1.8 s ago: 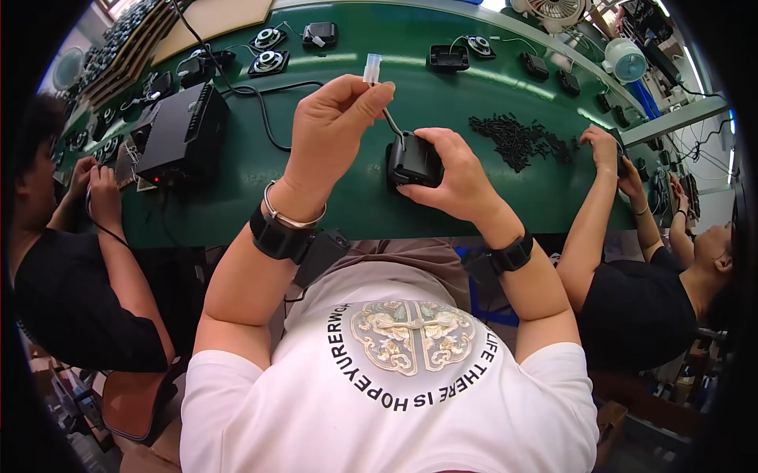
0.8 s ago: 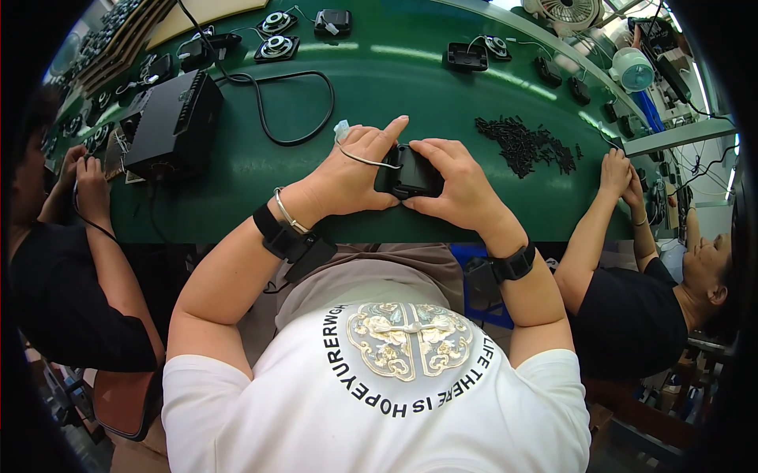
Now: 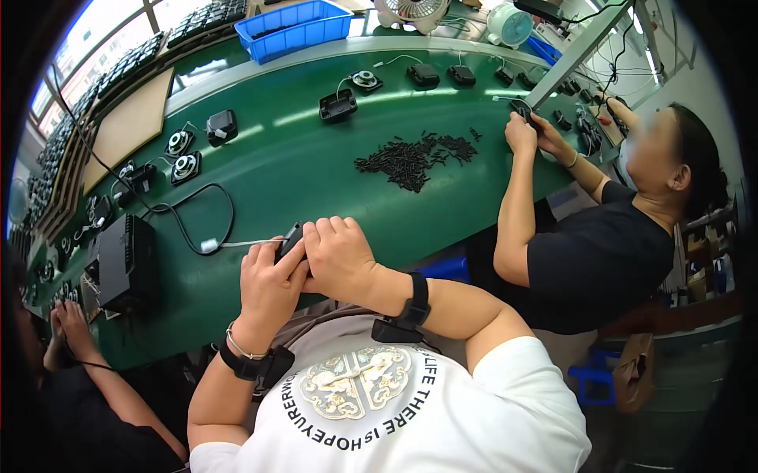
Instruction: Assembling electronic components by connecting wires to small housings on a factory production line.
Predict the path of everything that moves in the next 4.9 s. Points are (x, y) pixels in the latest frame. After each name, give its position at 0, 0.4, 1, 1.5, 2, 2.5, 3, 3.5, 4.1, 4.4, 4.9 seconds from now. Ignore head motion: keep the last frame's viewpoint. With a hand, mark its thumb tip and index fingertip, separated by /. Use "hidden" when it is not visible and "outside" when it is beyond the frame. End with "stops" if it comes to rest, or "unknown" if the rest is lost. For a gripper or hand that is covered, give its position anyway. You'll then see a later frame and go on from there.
black speaker housing with white wire: (293, 246) (316, 250) (309, 254) stops
left hand: (304, 269)/(302, 241) (312, 280)/(315, 240) (310, 283)/(315, 246) stops
right hand: (300, 275)/(306, 225) (338, 262)/(306, 213) (411, 174)/(411, 159) (392, 185)/(376, 170) (410, 212)/(403, 206) (390, 236)/(393, 230) (324, 215)/(333, 215) (361, 199)/(366, 197) (364, 181)/(366, 174) (346, 245)/(345, 243) (339, 262)/(341, 251)

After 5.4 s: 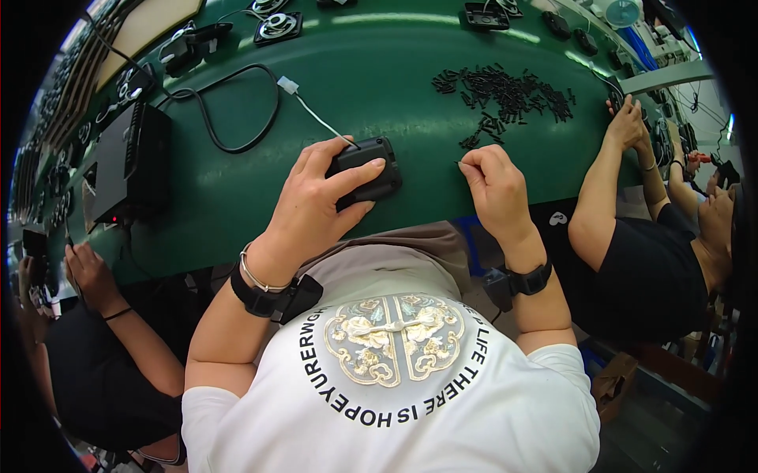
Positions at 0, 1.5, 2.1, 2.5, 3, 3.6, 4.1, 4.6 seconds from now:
black speaker housing with white wire: (365, 171) (354, 166) (359, 171) (354, 174) (350, 173) (358, 175) (373, 168) outside
left hand: (358, 204)/(379, 163) (361, 208)/(381, 170) (364, 205)/(385, 166) (362, 208)/(381, 172) (366, 206)/(384, 169) (365, 209)/(383, 168) (352, 206)/(370, 168) (456, 12)/outside
right hand: (463, 164)/(466, 162) (366, 195)/(370, 188) (476, 153)/(476, 149) (356, 150)/(354, 143) (378, 152)/(362, 138) (426, 192)/(399, 183) (500, 169)/(495, 165) (502, 182)/(503, 176)

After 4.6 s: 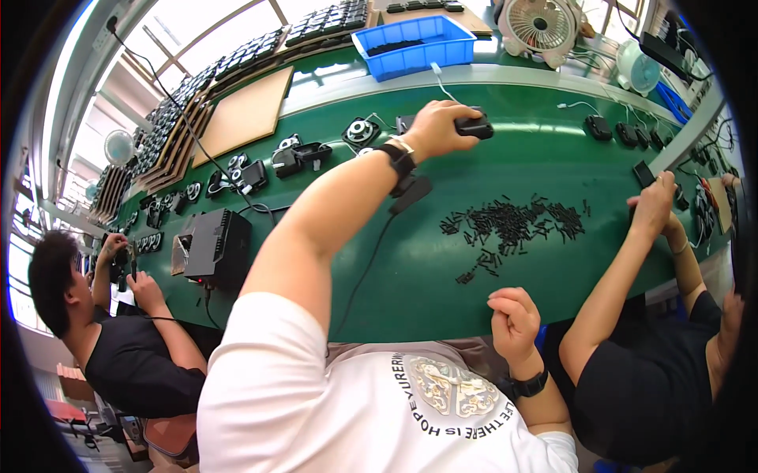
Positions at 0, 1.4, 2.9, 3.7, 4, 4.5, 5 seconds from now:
black speaker housing with white wire: (471, 124) (481, 145) stops
black speaker housing with white wire: (313, 154) (326, 153) (323, 291) (359, 254) (359, 250) (368, 271) (382, 266)
left hand: (473, 144)/(477, 117) (313, 160)/(320, 146) (316, 285)/(331, 238) (363, 261)/(361, 246) (357, 240)/(350, 226) (343, 232)/(349, 218) (374, 277)/(369, 232)
right hand: (497, 306)/(493, 303) (429, 221)/(430, 187) (386, 313)/(417, 259) (374, 266)/(368, 207) (373, 270)/(369, 214) (391, 282)/(383, 235) (397, 287)/(382, 240)

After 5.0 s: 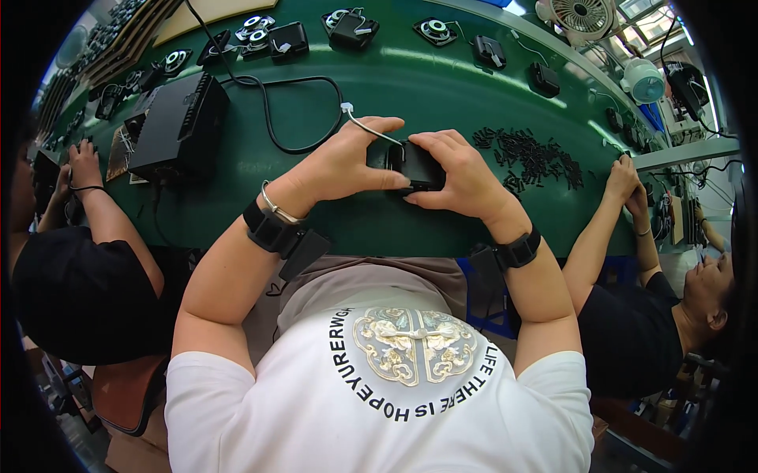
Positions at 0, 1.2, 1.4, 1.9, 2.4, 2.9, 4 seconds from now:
black speaker housing with white wire: (417, 166) (408, 176) (405, 173) (399, 197) stops
left hand: (398, 179)/(394, 127) (385, 197)/(397, 146) (389, 211)/(399, 174) (395, 222)/(412, 186) (387, 227)/(412, 191) (380, 223)/(415, 195) (391, 227)/(423, 195)
right hand: (416, 196)/(412, 138) (408, 203)/(416, 142) (400, 201)/(419, 141) (432, 240)/(448, 185) (482, 217)/(490, 195) (408, 223)/(414, 165) (483, 187)/(486, 184)

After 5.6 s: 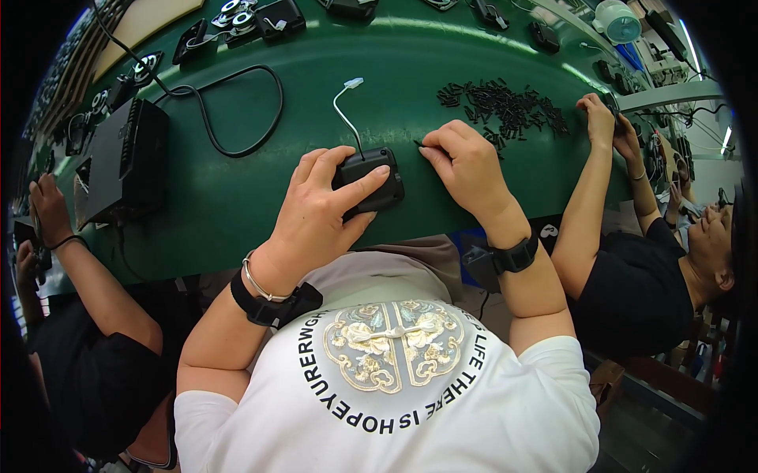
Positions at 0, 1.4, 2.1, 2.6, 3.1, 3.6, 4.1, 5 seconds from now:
right hand: (429, 146)/(431, 140) (463, 164)/(469, 150) (400, 207)/(399, 200) (372, 211)/(373, 206) (374, 210)/(372, 205) (484, 146)/(490, 136) (466, 148)/(472, 142) (366, 165)/(365, 159)

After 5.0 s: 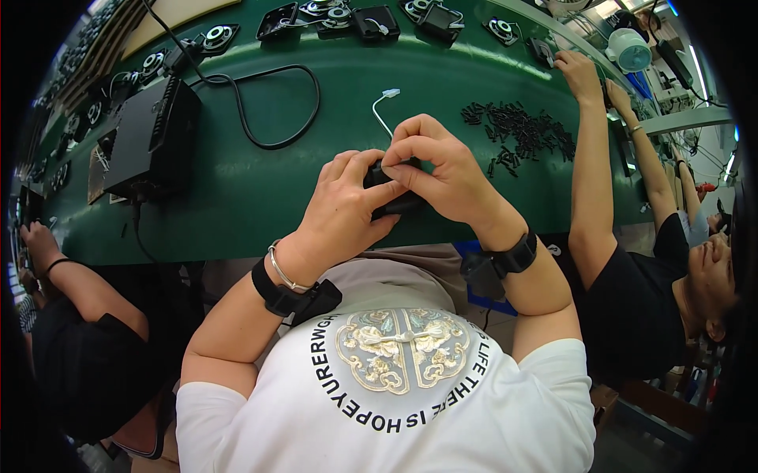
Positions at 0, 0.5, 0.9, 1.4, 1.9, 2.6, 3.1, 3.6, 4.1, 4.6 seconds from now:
black speaker housing with white wire: (396, 189) (395, 191) (392, 190) (492, 47) (516, 44) (516, 49) (526, 51) (533, 49) stops
black speaker housing with white wire: (375, 22) (375, 22) (375, 22) (375, 22) (375, 22) (375, 22) (375, 22) (375, 22) (417, 35) (411, 38)
left hand: (385, 216)/(409, 183) (386, 223)/(403, 191) (382, 224)/(408, 187) (463, 74)/(482, 38) (507, 56)/(516, 41) (513, 50)/(515, 47) (511, 40)/(512, 43) outside (331, 12)/outside (354, 29)/(387, 12)
right hand: (392, 171)/(391, 165) (385, 170)/(378, 159) (434, 164)/(420, 155) (529, 196)/(530, 190) (522, 209)/(526, 203) (515, 212)/(515, 204) (519, 207)/(519, 201) (537, 148)/(536, 140) (416, 27)/(417, 6) (406, 57)/(425, 22)

